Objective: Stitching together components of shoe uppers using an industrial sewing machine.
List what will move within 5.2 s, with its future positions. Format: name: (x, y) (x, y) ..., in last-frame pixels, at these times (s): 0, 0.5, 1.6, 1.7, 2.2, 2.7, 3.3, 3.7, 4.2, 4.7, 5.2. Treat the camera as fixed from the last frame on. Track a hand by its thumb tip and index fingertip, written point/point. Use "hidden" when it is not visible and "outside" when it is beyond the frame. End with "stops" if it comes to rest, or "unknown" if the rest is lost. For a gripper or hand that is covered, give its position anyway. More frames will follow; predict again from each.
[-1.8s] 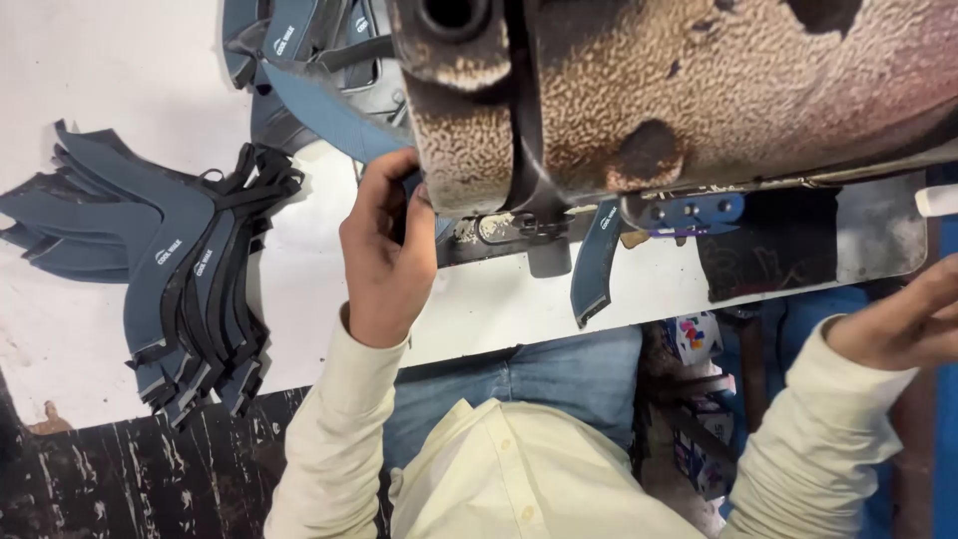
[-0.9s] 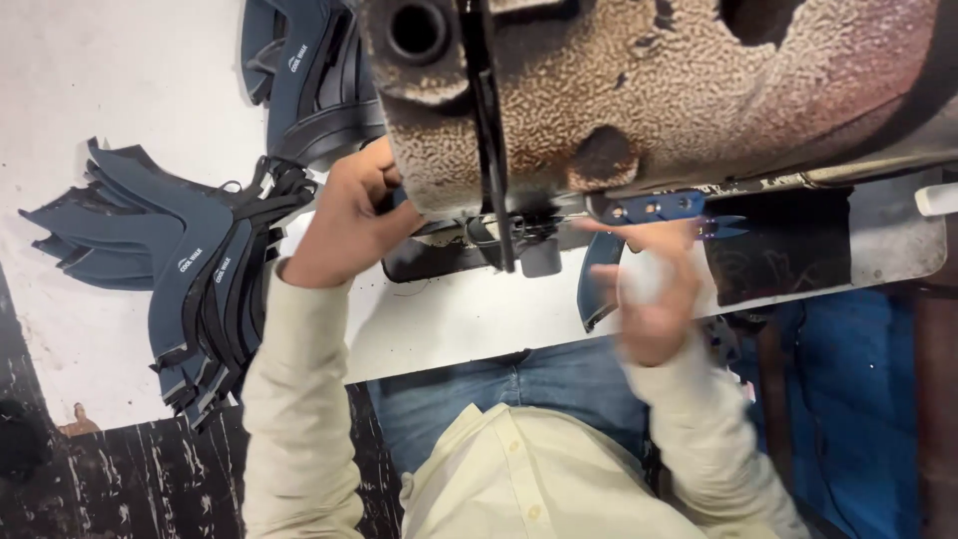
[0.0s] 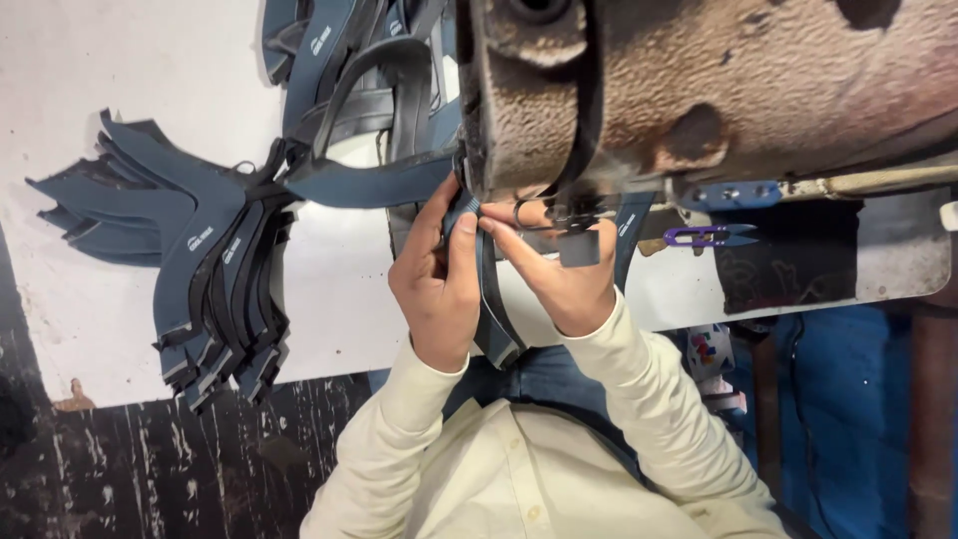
blue curved shoe upper piece: (427, 183) (471, 177) hidden hidden (447, 160) (447, 160) (447, 160) hidden hidden hidden hidden
blue curved shoe upper piece: (629, 229) (629, 229) (611, 291) (610, 295) (543, 290) (495, 283) (487, 257) (481, 235) (474, 241) (468, 209) (420, 192)
left hand: (464, 219)/(453, 180) (497, 308)/(449, 249) (455, 204)/(460, 170) (450, 201)/(456, 170) (522, 316)/(502, 267) (479, 268)/(454, 214) (477, 256)/(454, 201) (476, 246)/(455, 194) (475, 297)/(447, 239) (456, 226)/(443, 160) (459, 173)/(456, 160)
right hand: (497, 229)/(497, 209) (503, 230)/(506, 214) (579, 213)/(579, 202) (592, 193)/(596, 182) (557, 326)/(569, 287) (507, 256)/(512, 220) (507, 236)/(507, 214) (504, 232)/(505, 212) (502, 231)/(497, 211) (499, 226)/(502, 214) (504, 227)/(506, 220)

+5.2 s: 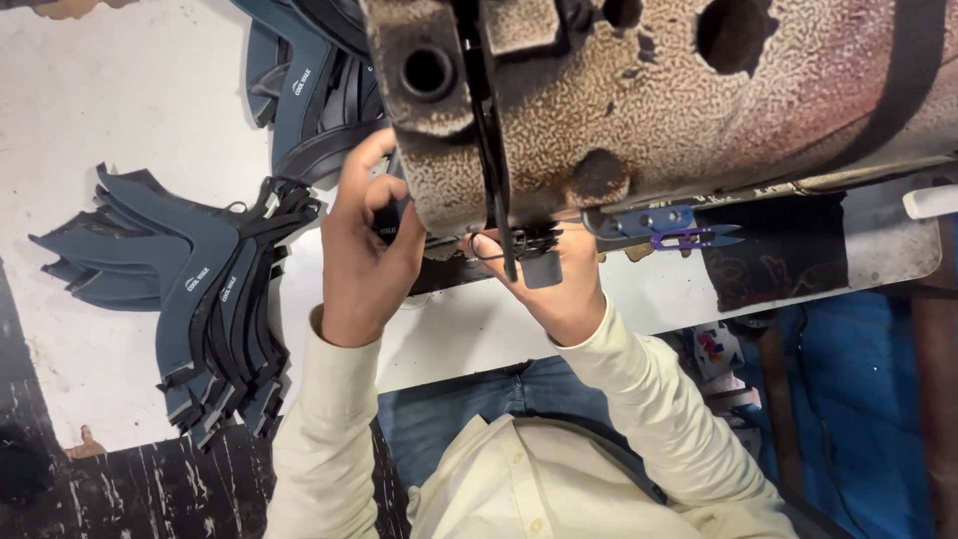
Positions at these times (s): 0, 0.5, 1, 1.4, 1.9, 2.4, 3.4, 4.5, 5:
blue curved shoe upper piece: (389, 217) (361, 156) (371, 157) (380, 174) (390, 164) (407, 212) (441, 245) (377, 169) (377, 169)
left hand: (428, 196)/(423, 183) (434, 223)/(427, 191) (428, 194)/(428, 169) (442, 231)/(431, 193) (434, 213)/(432, 186) (441, 246)/(430, 215) (470, 316)/(418, 261) (406, 185)/(412, 170) (378, 158)/(355, 120)
right hand: (480, 244)/(481, 237) (705, 221)/(703, 208) (938, 251)/(912, 265) (925, 249)/(933, 225) (797, 306)/(851, 253) (492, 259)/(491, 239) (477, 253)/(483, 240) (568, 273)/(566, 275) (566, 270)/(581, 294)

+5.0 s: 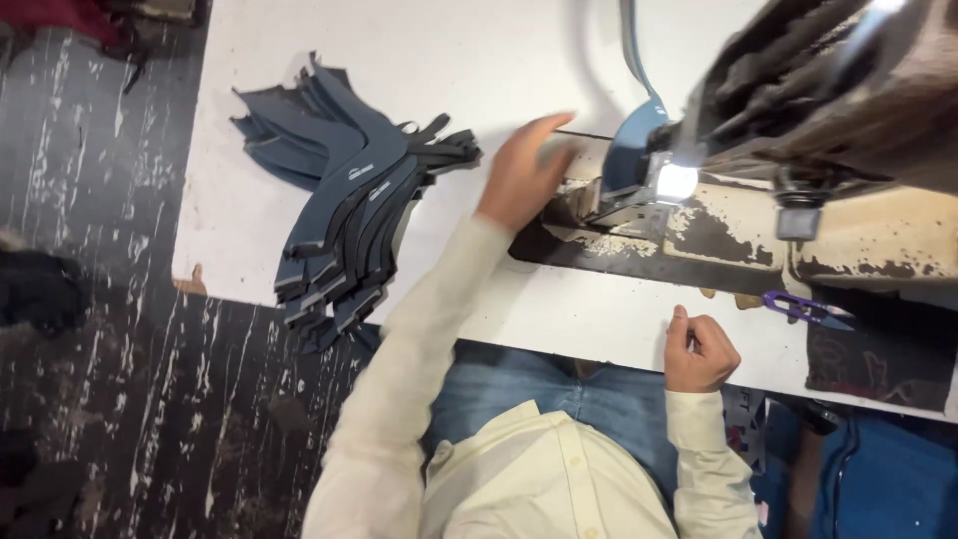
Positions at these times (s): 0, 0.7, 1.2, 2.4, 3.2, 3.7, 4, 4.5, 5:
stack of blue shoe upper pieces: (347, 183) (356, 227) (379, 329) (706, 313) (880, 284) stops
blue curved shoe upper piece: hidden hidden hidden (837, 216) (655, 287) (663, 266) (662, 258) (647, 255) (651, 229)
left hand: (577, 148)/(568, 113) (415, 266)/(328, 245) (446, 375)/(372, 355) (700, 418)/(666, 328) (646, 292)/(644, 233) (650, 237)/(654, 185) (659, 305)/(633, 229) (630, 274)/(628, 205) (646, 207)/(657, 151)
right hand: (679, 311)/(684, 337) (696, 327)/(694, 350) (691, 331)/(685, 343) (811, 257)/(811, 252) (671, 272)/(678, 242) (677, 244)/(679, 225) (684, 240)/(687, 225) stops

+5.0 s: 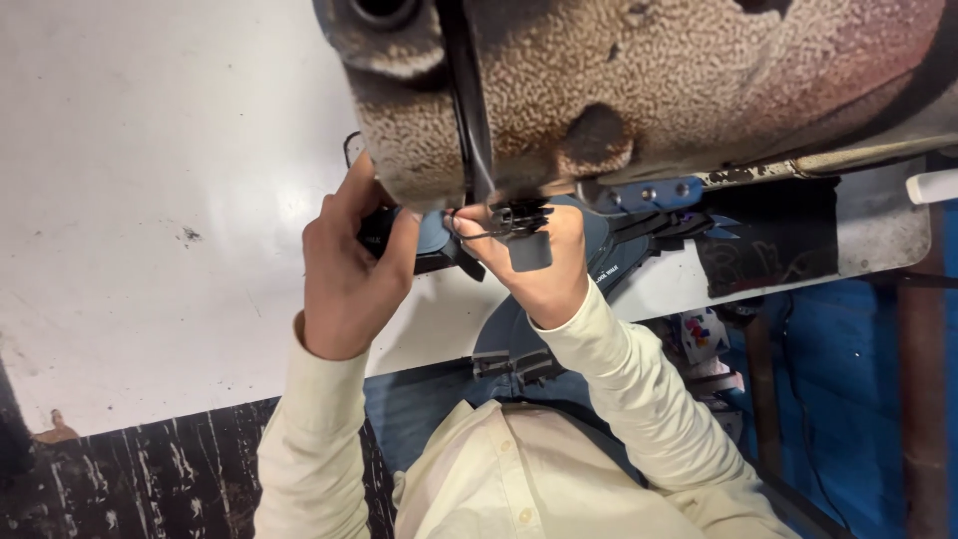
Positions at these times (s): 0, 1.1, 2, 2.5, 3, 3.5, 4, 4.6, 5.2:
blue curved shoe upper piece: (425, 232) (346, 139) (366, 143) (368, 208) (384, 186) (402, 199) (418, 235) (390, 144) (358, 39)
blue curved shoe upper piece: hidden hidden hidden hidden hidden hidden hidden (569, 241) (480, 306)
left hand: (409, 211)/(392, 145) (412, 203)/(409, 170) (422, 207)/(420, 157) (424, 196)/(426, 166) (419, 219)/(415, 198) (433, 265)/(415, 235) (454, 308)/(399, 247) (412, 225)/(405, 184) (451, 310)/(408, 249)
right hand: (461, 225)/(460, 212) (876, 239)/(864, 211) (924, 244)/(933, 227) (810, 294)/(881, 241) (482, 240)/(473, 216) (456, 243)/(451, 219) (463, 237)/(460, 221) (551, 236)/(571, 204) (507, 326)/(511, 295)

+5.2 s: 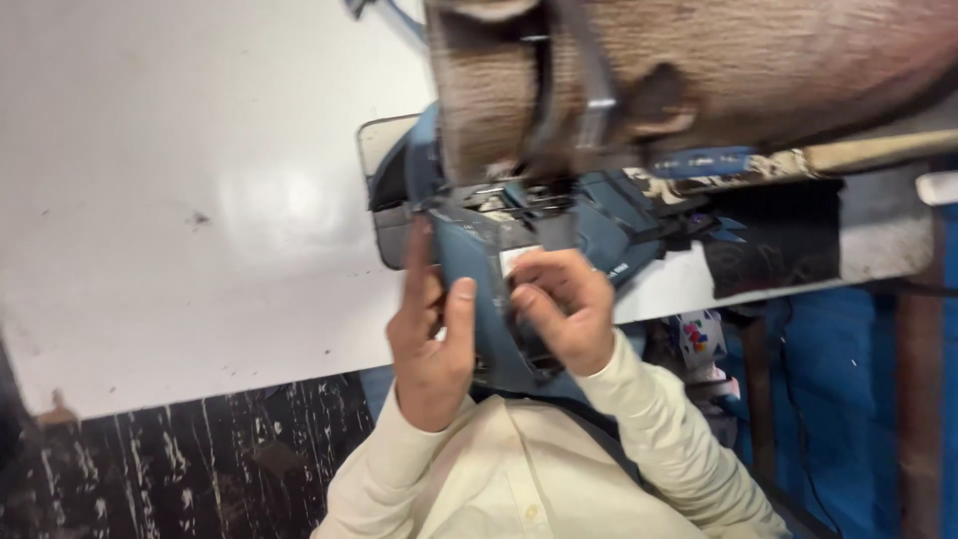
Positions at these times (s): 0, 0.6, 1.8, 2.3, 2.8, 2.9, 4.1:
blue curved shoe upper piece: (486, 284) (456, 265) (435, 213) stops
left hand: (459, 288)/(418, 224) (430, 230)/(408, 181) (423, 232)/(395, 158) stops
right hand: (513, 306)/(517, 276) (461, 220)/(458, 192) (477, 225)/(481, 203) (481, 207)/(477, 230) (476, 207)/(464, 216) (479, 203)/(470, 204) (470, 220)/(459, 218)

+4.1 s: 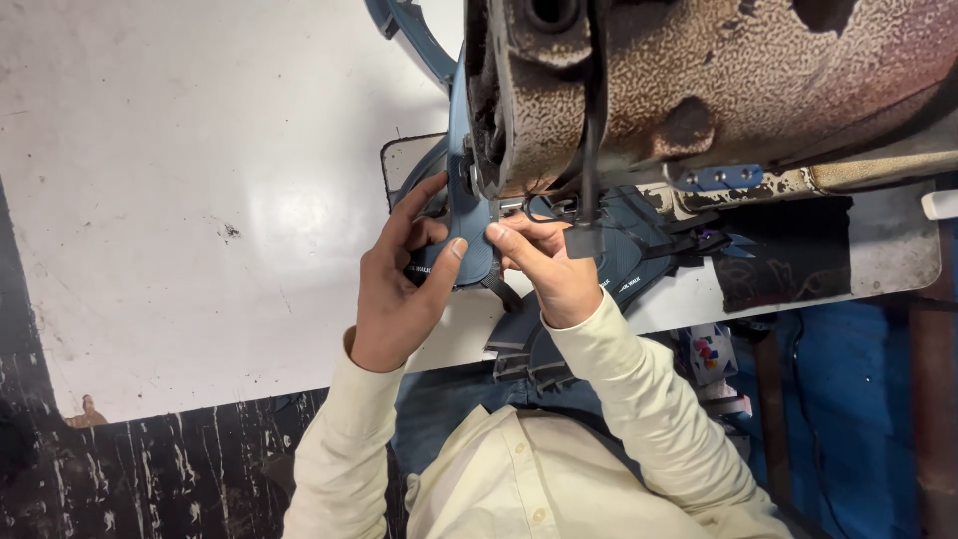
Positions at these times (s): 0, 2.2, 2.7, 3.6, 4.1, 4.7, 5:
blue curved shoe upper piece: (470, 225) (404, 153) (414, 152) (411, 162) (423, 186) (454, 199) (459, 216)
left hand: (460, 250)/(438, 179) (454, 204)/(455, 171) (462, 206)/(461, 171) (466, 201)/(457, 193) (462, 224)/(452, 194) (491, 303)/(441, 247) (472, 276)/(436, 217)
right hand: (499, 235)/(488, 233) (936, 283)/(948, 245) (912, 258)/(932, 232) (606, 262)/(612, 243) (497, 232)/(495, 210) (497, 234)/(492, 214) (524, 233)/(526, 209)

